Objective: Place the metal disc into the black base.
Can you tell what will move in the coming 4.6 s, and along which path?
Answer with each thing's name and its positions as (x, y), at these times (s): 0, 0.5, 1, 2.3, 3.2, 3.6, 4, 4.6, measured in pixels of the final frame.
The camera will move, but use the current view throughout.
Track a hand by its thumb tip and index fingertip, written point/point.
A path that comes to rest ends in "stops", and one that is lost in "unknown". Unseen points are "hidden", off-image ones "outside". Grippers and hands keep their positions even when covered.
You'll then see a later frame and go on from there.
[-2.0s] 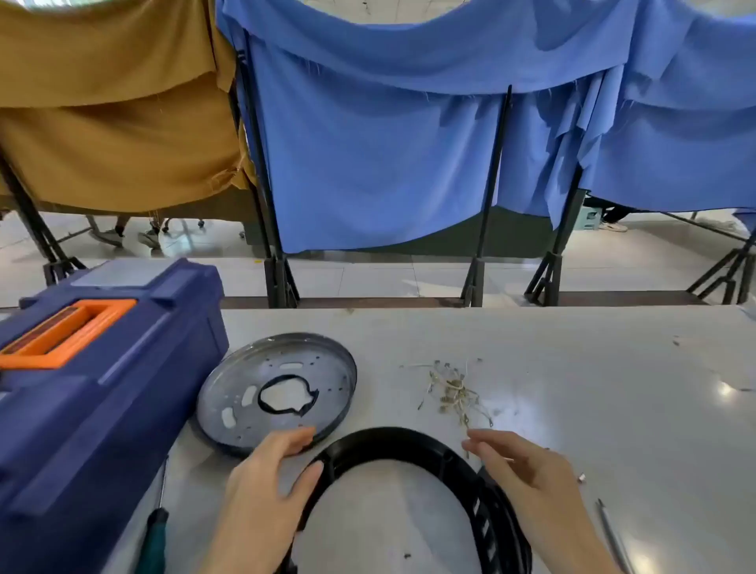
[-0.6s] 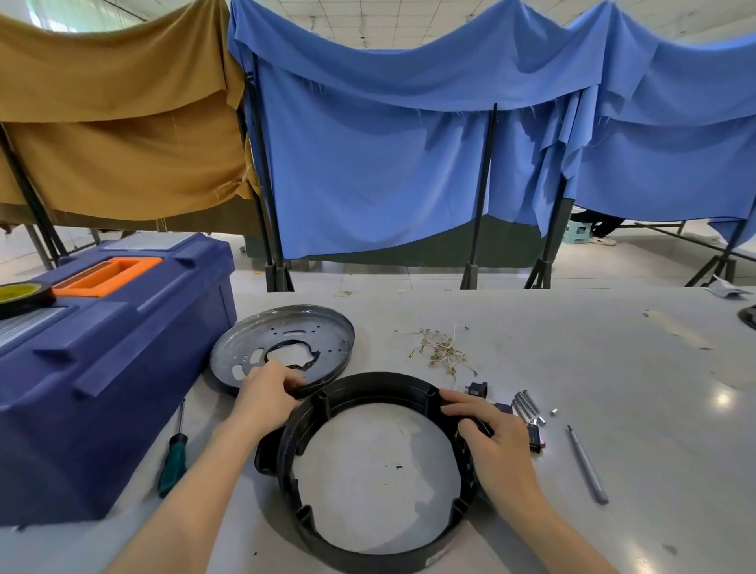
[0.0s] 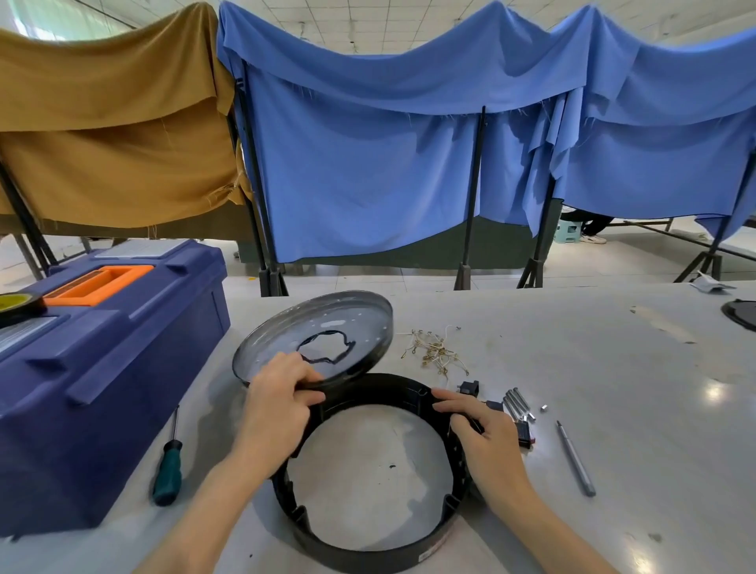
perforated metal disc: (317, 343) (365, 387) (356, 406) (353, 427) (351, 432) (351, 432) (349, 436) (361, 440)
black ring-shaped base: (371, 471) (368, 480) (363, 481) (359, 481) (357, 486) (358, 487) (356, 490) (358, 484)
left hand: (309, 396)/(315, 393) (345, 466)/(359, 462) (389, 474)/(381, 478) (369, 531)/(368, 521) (433, 530)/(420, 467) (424, 514)/(436, 504) (454, 551)/(439, 460) (456, 518)/(439, 531)
right hand: (453, 419)/(427, 409) (474, 380)/(447, 365) (458, 384)/(439, 385) (452, 382)/(457, 426) (458, 379)/(450, 429) (448, 383)/(449, 428) (452, 384)/(467, 433) (462, 381)/(471, 431)

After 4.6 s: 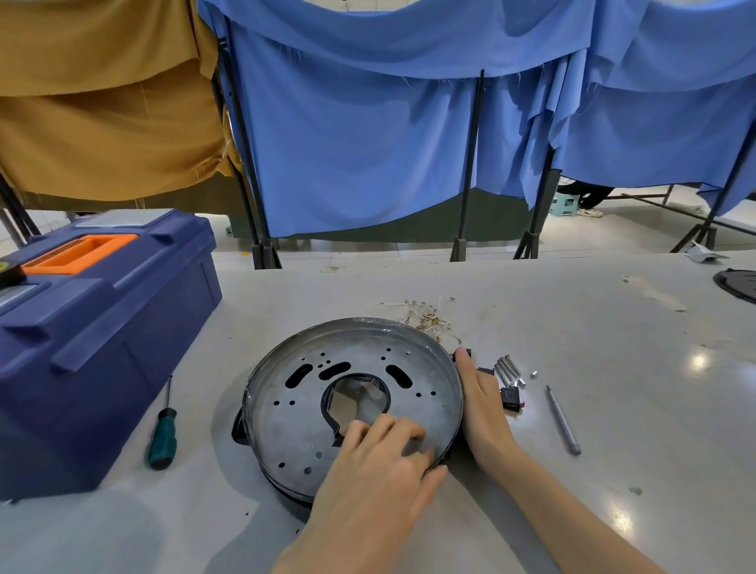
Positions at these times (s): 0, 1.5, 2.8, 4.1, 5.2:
perforated metal disc: (353, 404) (336, 395) (330, 399) (331, 397) (323, 372)
black ring-shaped base: (351, 445) (335, 435) stops
silver screw: (503, 373) (503, 370) (409, 373) hidden (403, 420)
left hand: (446, 475)/(429, 488) (424, 436)/(421, 415) (406, 363)/(406, 374) (411, 414)/(414, 408) (404, 395)/(370, 425)
right hand: (455, 347)/(463, 396) (509, 371)/(498, 367) (408, 374)/(410, 374) (438, 428)/(431, 414) (442, 338)/(437, 317)

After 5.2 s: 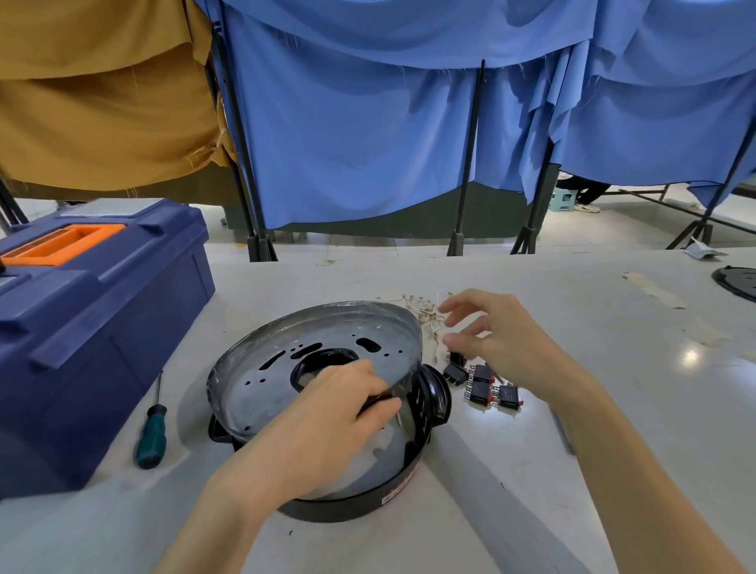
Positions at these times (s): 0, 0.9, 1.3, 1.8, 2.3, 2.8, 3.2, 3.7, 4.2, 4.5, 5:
perforated metal disc: (317, 370) (330, 382) (329, 382) (339, 395) (322, 408) (324, 412) (324, 412) (323, 407) stops
black ring-shaped base: (330, 438) (330, 438) (329, 438) (332, 436) (445, 403) (445, 405) (446, 404) (440, 399) (440, 399) (440, 399) (332, 435)
silver screw: (399, 420) (409, 438) (413, 446) (412, 444) stops
silver screw: hidden hidden hidden hidden hidden hidden hidden (516, 364) (512, 361) (503, 378) (515, 366)
left hand: (401, 394)/(366, 425) (419, 416)/(378, 442) (417, 417)/(380, 443) (415, 447)/(385, 458) (408, 449)/(383, 454) (441, 483)/(387, 455) (436, 473)/(411, 420) (414, 540)/(387, 502) (406, 512)/(386, 473) (406, 506)/(389, 465) (409, 508)/(396, 443)
right hand: (441, 336)/(436, 313) (448, 389)/(440, 384) (447, 384)/(433, 382) (464, 380)/(440, 392) (422, 353)/(439, 385) (420, 365)/(433, 383) (423, 363)/(435, 384) (534, 355)/(520, 352) (520, 385)/(512, 377) (512, 383)/(507, 382) (509, 338)/(506, 345)

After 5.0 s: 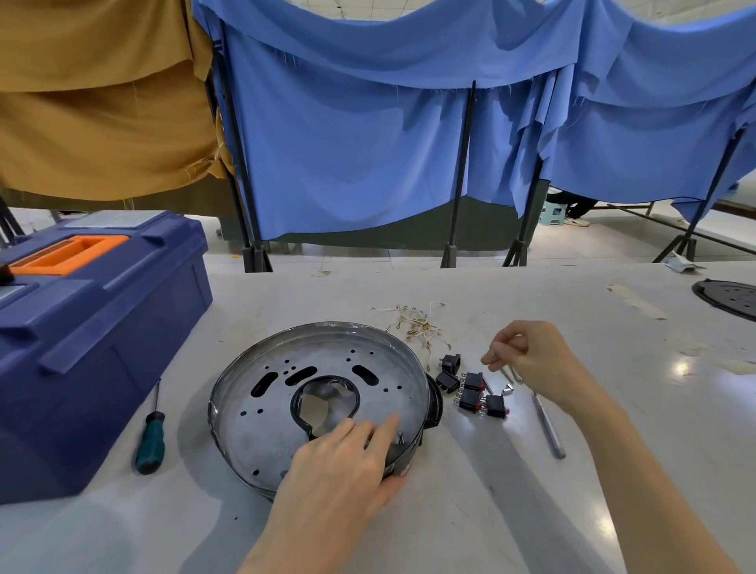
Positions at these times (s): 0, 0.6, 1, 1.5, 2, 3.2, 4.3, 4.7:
perforated metal disc: (320, 409) (320, 409) (320, 409) (308, 384) (311, 386) (316, 275) (320, 273) (327, 274)
black ring-shaped base: (328, 439) (324, 440) (325, 441) (332, 412) (331, 414) (312, 355) stops
silver screw: (503, 373) (481, 372) (463, 371) (438, 370) (440, 369) (389, 333) hidden hidden
left hand: (402, 510)/(389, 446) (375, 540)/(384, 451) (377, 541)/(391, 467) (393, 420)/(398, 348) (357, 536)/(367, 433) (354, 348)/(340, 294) (360, 343)/(342, 289) (368, 349)/(352, 289)
right hand: (498, 346)/(495, 353) (445, 411)/(443, 404) (438, 416)/(432, 416) (435, 382)/(429, 377) (438, 380)/(434, 374) (391, 347)/(387, 333) (361, 329)/(371, 323) (364, 328)/(355, 326)

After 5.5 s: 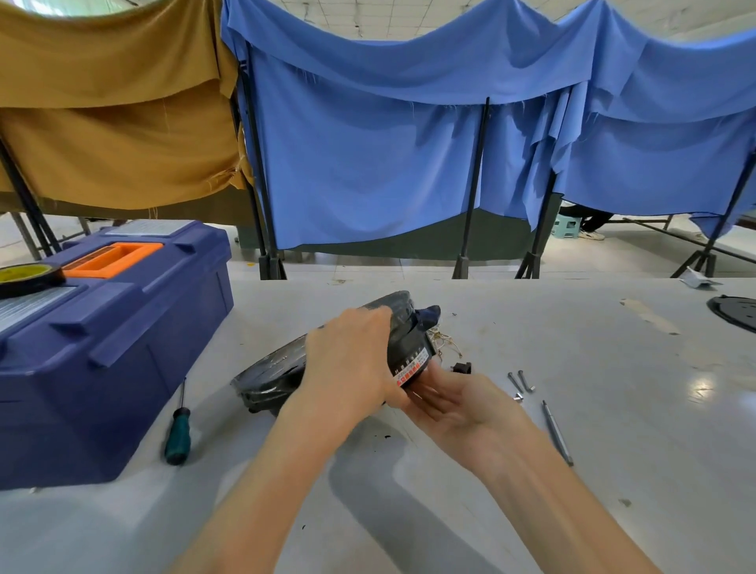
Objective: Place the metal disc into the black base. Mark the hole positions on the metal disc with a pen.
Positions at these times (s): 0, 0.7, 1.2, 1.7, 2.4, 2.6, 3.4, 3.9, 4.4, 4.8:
perforated metal disc: (314, 347) (321, 389) (330, 398) (343, 405) (346, 410) (345, 407) (340, 442) stops
black ring-shaped base: (345, 373) (332, 423) (335, 435) (345, 443) (348, 442) (347, 439) (341, 479) stops
silver pen: (556, 432) (556, 432) (556, 432) (556, 432) (556, 432) (556, 432) (556, 432) (526, 400) (499, 372) (438, 392)
left hand: (405, 389)/(387, 329) (378, 493)/(388, 425) (355, 545)/(382, 468) (367, 555)/(389, 478) (420, 512)/(404, 411) (440, 520)/(404, 417) (437, 490)/(434, 439) (439, 495)/(434, 453) (438, 495)/(434, 443) (428, 425)/(414, 415)
right hand: (411, 376)/(400, 371) (419, 424)/(406, 439) (412, 425)/(430, 450) (437, 456)/(455, 470) (476, 396)/(469, 413) (418, 378)/(419, 369) (424, 413)/(400, 381) (548, 423)/(543, 404) (515, 376)/(504, 355) (429, 381)/(418, 345)

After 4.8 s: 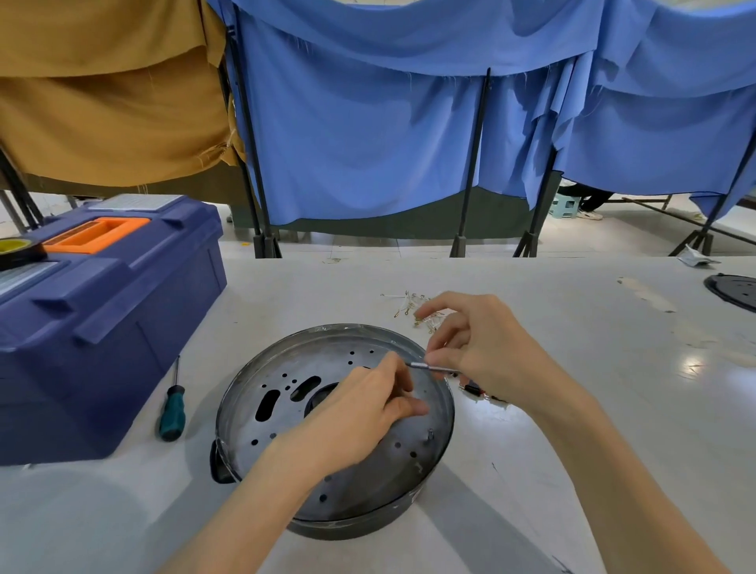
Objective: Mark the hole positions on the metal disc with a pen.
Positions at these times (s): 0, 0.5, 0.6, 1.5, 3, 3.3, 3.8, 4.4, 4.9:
silver pen: (435, 368) (412, 340) (415, 348) (437, 380) (429, 386) (432, 380) (437, 386) stops
left hand: (424, 401)/(410, 391) (407, 372)/(408, 399) (417, 381)/(408, 405) (429, 455)/(416, 404) (437, 462)/(428, 404) (438, 431)/(433, 407) (441, 402)/(457, 403) (443, 406)/(451, 405) (445, 412)/(443, 413)
right hand: (426, 358)/(415, 322) (404, 351)/(403, 343) (405, 348)/(406, 349) (434, 373)/(428, 373) (404, 372)/(434, 381) (398, 376)/(445, 379) (417, 364)/(423, 368) (406, 366)/(437, 369) (411, 364)/(415, 365)

